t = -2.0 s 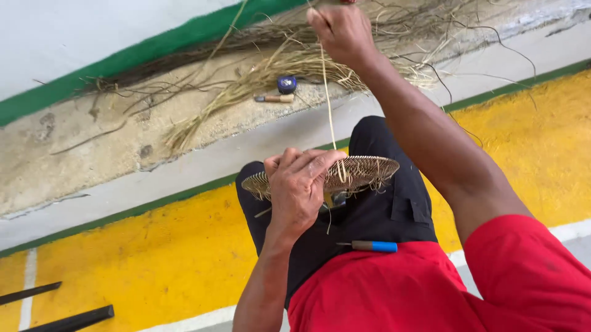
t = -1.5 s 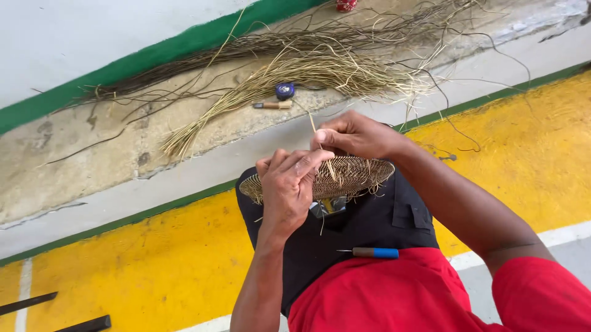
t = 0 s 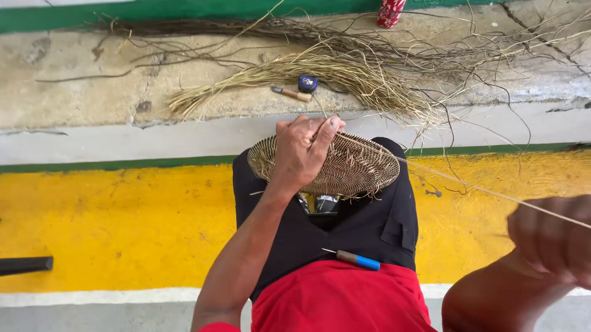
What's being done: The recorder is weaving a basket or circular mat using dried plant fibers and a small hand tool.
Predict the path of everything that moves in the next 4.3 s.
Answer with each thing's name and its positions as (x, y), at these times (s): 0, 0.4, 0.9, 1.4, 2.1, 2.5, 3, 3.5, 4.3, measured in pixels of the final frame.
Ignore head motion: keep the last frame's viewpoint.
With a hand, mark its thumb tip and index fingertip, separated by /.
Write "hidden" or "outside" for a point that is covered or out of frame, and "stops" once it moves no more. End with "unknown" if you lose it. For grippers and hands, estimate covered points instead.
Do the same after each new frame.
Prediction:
round woven fiber basket: (325, 165) (328, 167) (322, 168) (320, 167) (329, 170) (334, 169) (339, 168) (345, 164) (345, 161)
long pale fiber strand: (462, 184) (300, 83) (321, 81) (355, 75) (395, 243) (406, 233) (357, 128) (349, 121) (338, 109)
left hand: (337, 122)/(342, 125) (343, 136)/(349, 131) (340, 136)/(339, 134) (338, 150)/(347, 130) (333, 164)/(358, 143) (337, 167)/(361, 146) (348, 169)/(369, 154) (352, 149)/(370, 136) (349, 145)/(364, 135)
right hand: (550, 231)/(541, 249) (358, 153)/(350, 158) (380, 163)/(385, 159) (351, 154)/(356, 149) (353, 152)/(343, 148) (360, 83)/(357, 94) (378, 21)/(379, 43) (347, 64)/(360, 78) (335, 47)/(344, 61)

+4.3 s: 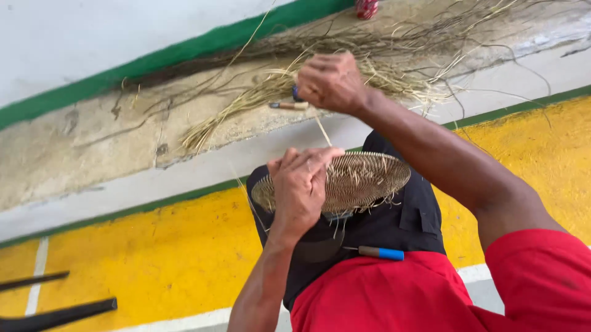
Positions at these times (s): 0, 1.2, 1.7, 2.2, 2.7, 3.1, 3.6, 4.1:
round woven fiber basket: (331, 183) (326, 188) (325, 193) (323, 198) (322, 200) (323, 199) (329, 203) (331, 204)
long pale fiber strand: (322, 129) (371, 38) (267, 128) (311, 97) (313, 97) (309, 98) (418, 209) (407, 266)
left hand: (331, 167)/(342, 154) (318, 149)/(327, 144) (329, 160)/(330, 155) (330, 178)/(333, 158) (332, 182)/(333, 161) (331, 182)/(335, 158) (329, 191)/(339, 170) (334, 194)/(343, 172)
right hand: (304, 76)/(316, 85) (433, 173)/(420, 173) (392, 192)/(386, 186) (363, 175)/(366, 169) (366, 168)/(373, 162) (343, 181)/(350, 175) (357, 175)/(353, 169) (330, 117)/(334, 124)

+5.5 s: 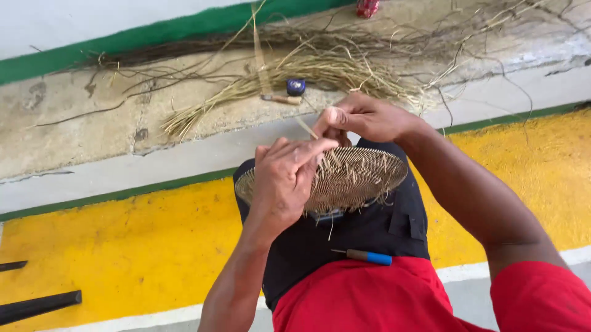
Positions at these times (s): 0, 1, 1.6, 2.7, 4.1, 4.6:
round woven fiber basket: (321, 179) (316, 170) (317, 174) (313, 185) stops
long pale fiber strand: (263, 78) (445, 169) (409, 154) (305, 83) (317, 92) (316, 84)
left hand: (319, 156)/(334, 142) (319, 138)/(314, 127) (313, 130)/(317, 132) (324, 166)/(325, 147) (320, 170)/(323, 150) (318, 170)/(322, 144)
right hand: (325, 107)/(320, 142) (428, 81)/(402, 82) (429, 162)/(421, 159) (363, 141)/(370, 136) (329, 163)/(334, 156) (332, 167)/(333, 160)

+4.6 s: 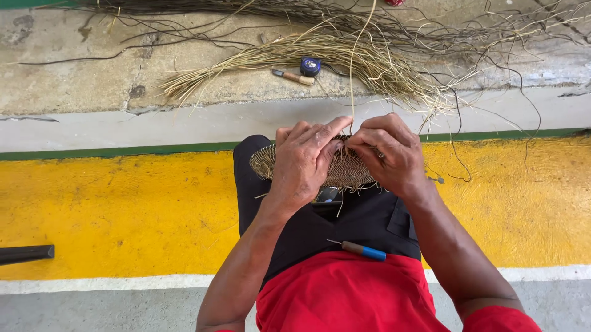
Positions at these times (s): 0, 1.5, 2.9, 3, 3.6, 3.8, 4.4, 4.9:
round woven fiber basket: (327, 162) (336, 149) (345, 153) (342, 151) (339, 159) (333, 154) (327, 159) (329, 161)
long pale fiber strand: (353, 55) (328, 95) outside (372, 104) (398, 211) (517, 123) (431, 160) (345, 65)
left hand: (338, 147)/(348, 120) (343, 142)/(362, 126) (352, 123)/(348, 105) (348, 118)/(344, 111) (355, 114)/(352, 111) (348, 107)/(349, 109) (351, 119)/(350, 118) (342, 141)/(355, 122)
right hand: (351, 147)/(355, 139) (344, 68)/(341, 99) (377, 39)/(367, 37) (409, 86)/(388, 80) (417, 163)/(405, 163) (458, 158)/(448, 161) (479, 190)/(462, 187) (361, 146)/(368, 142)

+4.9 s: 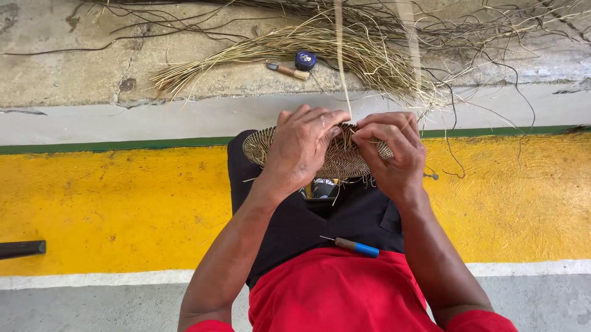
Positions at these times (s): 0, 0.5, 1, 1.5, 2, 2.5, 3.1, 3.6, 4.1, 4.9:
round woven fiber basket: (322, 152) (323, 152) (324, 154) (322, 161) (327, 155) (325, 153) (322, 135) (318, 138) (316, 141) (323, 143)
long pale fiber strand: (340, 55) (362, 50) (361, 51) (385, 200) (419, 227) (344, 97) (385, 126) (374, 184) (366, 127) (349, 101)
left hand: (336, 132)/(348, 113) (337, 134)/(353, 114) (337, 137)/(356, 113) (351, 148)/(381, 125) (351, 147)/(381, 125) (335, 136)/(359, 117) (347, 122)/(357, 112) (336, 129)/(356, 112) (342, 118)/(355, 107) (346, 108)/(342, 101)
right hand: (354, 137)/(361, 133) (356, 138)/(361, 131) (355, 141)/(359, 135) (373, 145)/(368, 141) (376, 111)/(371, 122) (378, 62)/(380, 75) (373, 92)/(365, 90) (342, 96)/(350, 109) (368, 97)/(363, 104) unknown

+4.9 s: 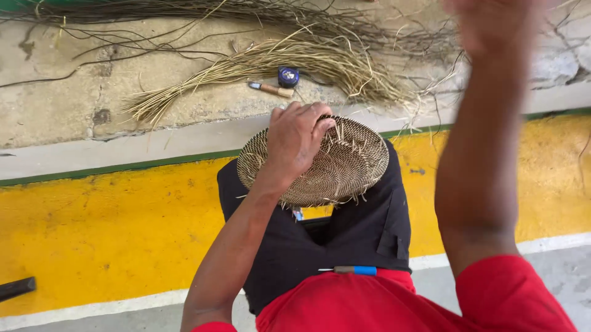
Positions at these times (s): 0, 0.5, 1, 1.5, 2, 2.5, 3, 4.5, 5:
round woven fiber basket: (313, 161) (289, 167) (315, 164) (318, 166) (312, 171) (308, 169) (321, 179) stops
long pale fiber strand: (338, 116) (326, 99) (337, 131) (331, 76) (338, 84) (364, 101) (353, 213) (335, 128) (332, 117)
left hand: (336, 122)/(330, 114) (331, 126)/(330, 113) (331, 112)/(333, 115) (331, 139)/(341, 123) (324, 147)/(339, 128) (332, 147)/(347, 132) (329, 178)/(355, 162) (339, 169)/(353, 157) (339, 167)/(355, 156)

